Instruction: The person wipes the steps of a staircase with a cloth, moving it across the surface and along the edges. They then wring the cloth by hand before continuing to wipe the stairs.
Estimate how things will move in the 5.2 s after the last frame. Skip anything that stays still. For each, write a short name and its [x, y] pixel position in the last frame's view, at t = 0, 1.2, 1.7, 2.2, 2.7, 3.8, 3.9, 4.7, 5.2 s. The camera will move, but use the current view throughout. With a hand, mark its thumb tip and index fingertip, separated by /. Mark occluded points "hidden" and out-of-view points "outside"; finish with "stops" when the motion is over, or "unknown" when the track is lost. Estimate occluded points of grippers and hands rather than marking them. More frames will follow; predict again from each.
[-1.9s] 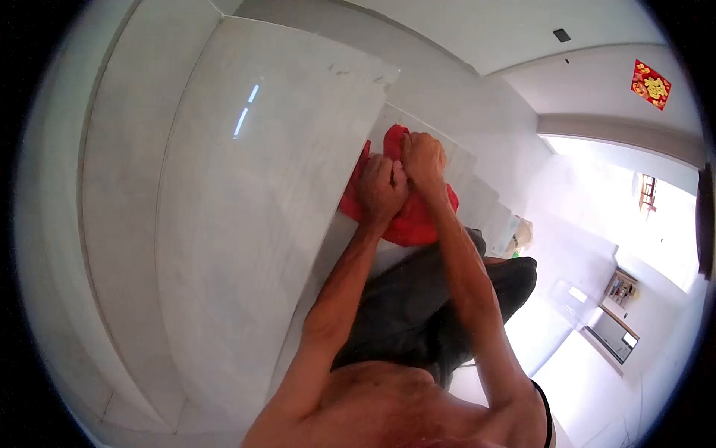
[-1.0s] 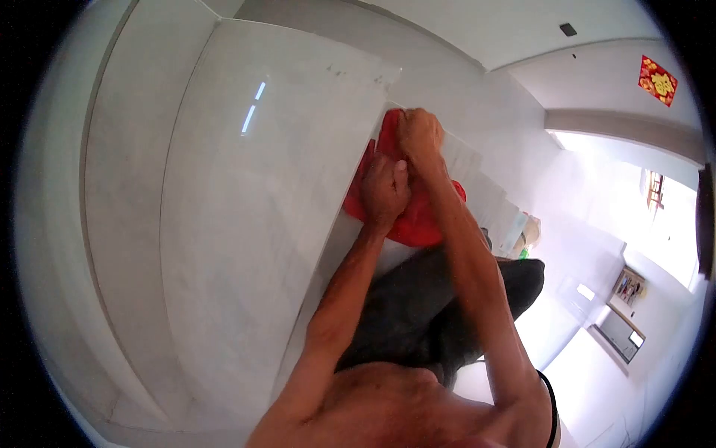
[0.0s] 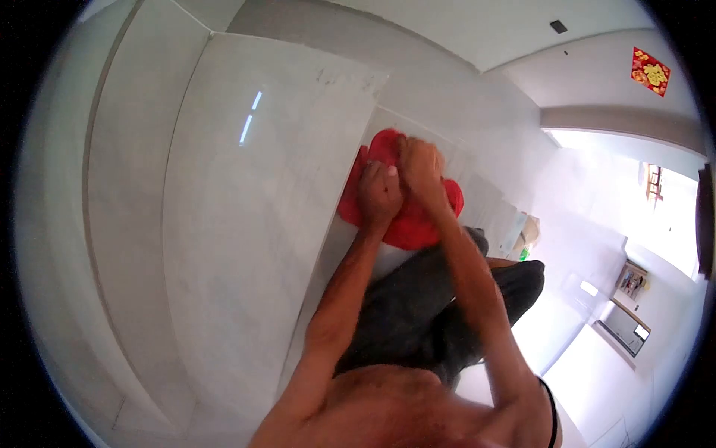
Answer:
red cloth: [404, 198] [409, 214] [417, 215] [399, 203] [397, 199] [395, 198] [394, 215] [395, 195] [394, 206]
left hand: [393, 162]/[391, 173] [410, 170]/[403, 173] [407, 157]/[398, 162] [393, 146]/[384, 147] [393, 133]/[386, 134] [397, 135]/[389, 137] [397, 168]/[392, 166] [388, 140]/[380, 140] [391, 146]/[384, 147]
right hand: [400, 137]/[404, 144] [428, 171]/[421, 166] [428, 205]/[437, 193] [419, 194]/[423, 186] [415, 196]/[419, 188] [411, 201]/[417, 191] [407, 214]/[413, 205] [411, 198]/[414, 192] [408, 202]/[412, 199]

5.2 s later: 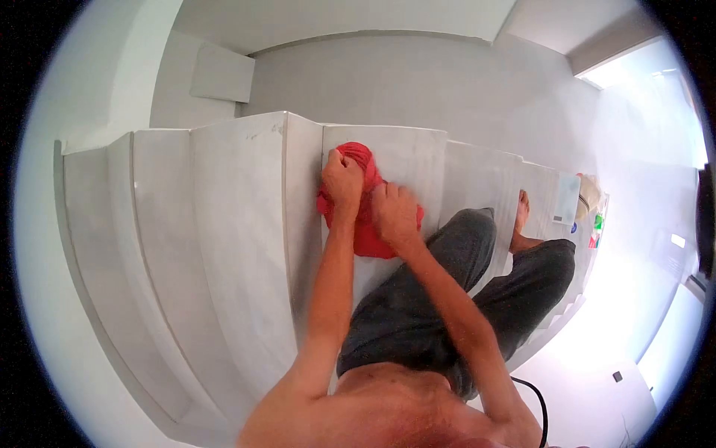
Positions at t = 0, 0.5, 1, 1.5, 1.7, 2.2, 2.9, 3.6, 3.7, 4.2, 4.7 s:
red cloth: [367, 204] [374, 189] [373, 215] [356, 252] [354, 254] [361, 177] [360, 194] [389, 198] [393, 188] [399, 143] [398, 141]
left hand: [346, 153]/[342, 156] [375, 137]/[370, 134] [371, 178]/[365, 178] [346, 251]/[341, 249] [350, 258]/[342, 255] [347, 153]/[342, 154] [346, 168]/[341, 175] [376, 183]/[369, 191] [382, 167]/[376, 175] [392, 123]/[387, 131] [390, 120]/[384, 133]
right hand: [379, 197]/[382, 193] [387, 186]/[391, 177] [385, 202]/[389, 193] [353, 252]/[358, 234] [362, 266]/[354, 238] [370, 168]/[370, 151] [368, 187]/[369, 173] [398, 196]/[396, 179] [403, 181]/[403, 162] [411, 139]/[418, 128] [407, 131]/[415, 126]

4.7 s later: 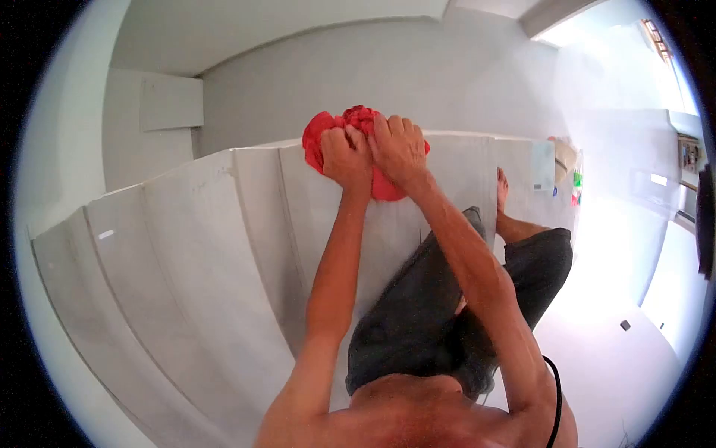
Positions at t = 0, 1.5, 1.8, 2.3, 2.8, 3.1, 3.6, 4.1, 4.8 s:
red cloth: [365, 150] [331, 146] [332, 193] [339, 195] [333, 144] [346, 206] [239, 332] [255, 346] [237, 316]
left hand: [352, 128]/[348, 144] [316, 131]/[315, 141] [337, 187]/[332, 190] [337, 195]/[332, 197] [336, 137]/[330, 143] [340, 203]/[336, 209] [228, 328]/[228, 335] [240, 349]/[241, 350] [221, 330]/[216, 324]
right hand: [373, 138]/[381, 130] [331, 128]/[343, 118] [338, 173]/[346, 156] [345, 181]/[352, 166] [341, 112]/[349, 101] [352, 183]/[362, 176] [222, 329]/[218, 311] [244, 343]/[240, 334] [231, 325]/[221, 310]

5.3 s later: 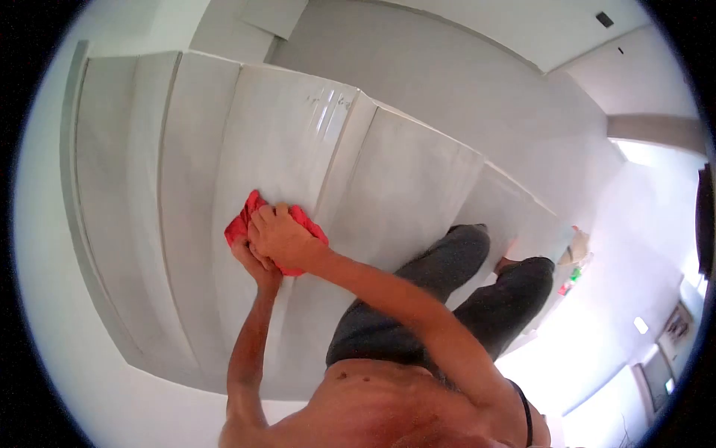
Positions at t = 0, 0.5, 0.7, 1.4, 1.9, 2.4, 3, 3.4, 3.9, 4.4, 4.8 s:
red cloth: [274, 233] [264, 232] [266, 235] [263, 230] [260, 239] [241, 281] [236, 339] [234, 286] [272, 140] [250, 284] [220, 302]
left hand: [257, 243]/[251, 236] [251, 242]/[245, 232] [257, 244]/[249, 235] [258, 235]/[254, 228] [256, 244]/[252, 238] [235, 286]/[232, 280] [237, 346]/[233, 345] [231, 289]/[224, 288] [265, 146]/[251, 136] [258, 292]/[243, 289] [217, 307]/[215, 305]
right hand: [263, 240]/[267, 227] [260, 236]/[259, 221] [272, 231]/[272, 229] [268, 219]/[260, 204] [263, 233]/[258, 215] [248, 280]/[242, 268] [233, 345]/[228, 341] [236, 283]/[229, 278] [287, 125]/[290, 111] [258, 283]/[254, 278] [215, 302]/[212, 299]

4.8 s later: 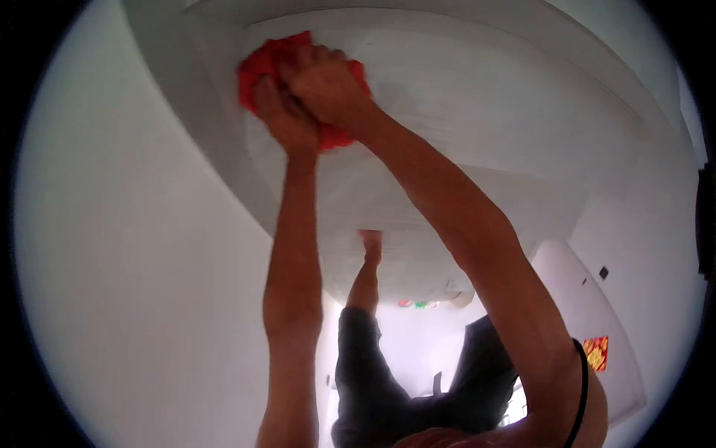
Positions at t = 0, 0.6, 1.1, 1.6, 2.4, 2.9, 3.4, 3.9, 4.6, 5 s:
red cloth: [302, 90] [509, 109] [638, 167] [549, 116] [542, 8] [666, 126] [680, 135] [681, 134] [676, 147] [685, 167]
left hand: [285, 89]/[276, 78] [512, 97]/[505, 89] [645, 177]/[650, 161] [545, 124]/[553, 96] outside [668, 125]/[674, 116] [685, 147]/[682, 123] [684, 142]/[682, 119] [676, 151]/[681, 138] [681, 174]/[688, 156]
right hand: [298, 81]/[297, 69] [517, 99]/[524, 91] [643, 170]/[643, 168] [559, 123]/[563, 111] [543, 16]/[547, 12] [664, 129]/[668, 126] [673, 136]/[678, 132] [679, 138]/[681, 131] [674, 150]/[675, 146] [685, 170]/[686, 169]

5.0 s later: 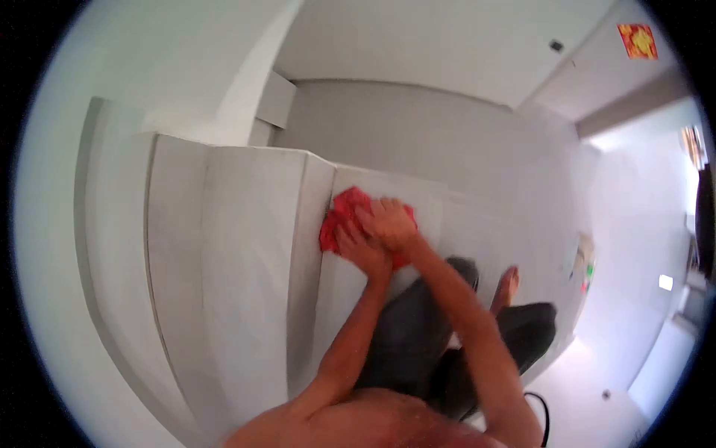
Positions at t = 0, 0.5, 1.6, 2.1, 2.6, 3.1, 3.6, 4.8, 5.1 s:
red cloth: [364, 226] [389, 166] [403, 254] [393, 259] [391, 252] [397, 248] stops
left hand: [375, 228]/[349, 219] [373, 154]/[369, 140] [418, 233]/[410, 215] [411, 228]/[406, 224] [409, 215]/[400, 215] [409, 208]/[400, 211] stops
right hand: [367, 224]/[365, 210] [397, 166]/[404, 156] [433, 224]/[445, 214] [419, 229]/[425, 228] [415, 213]/[419, 216] stops

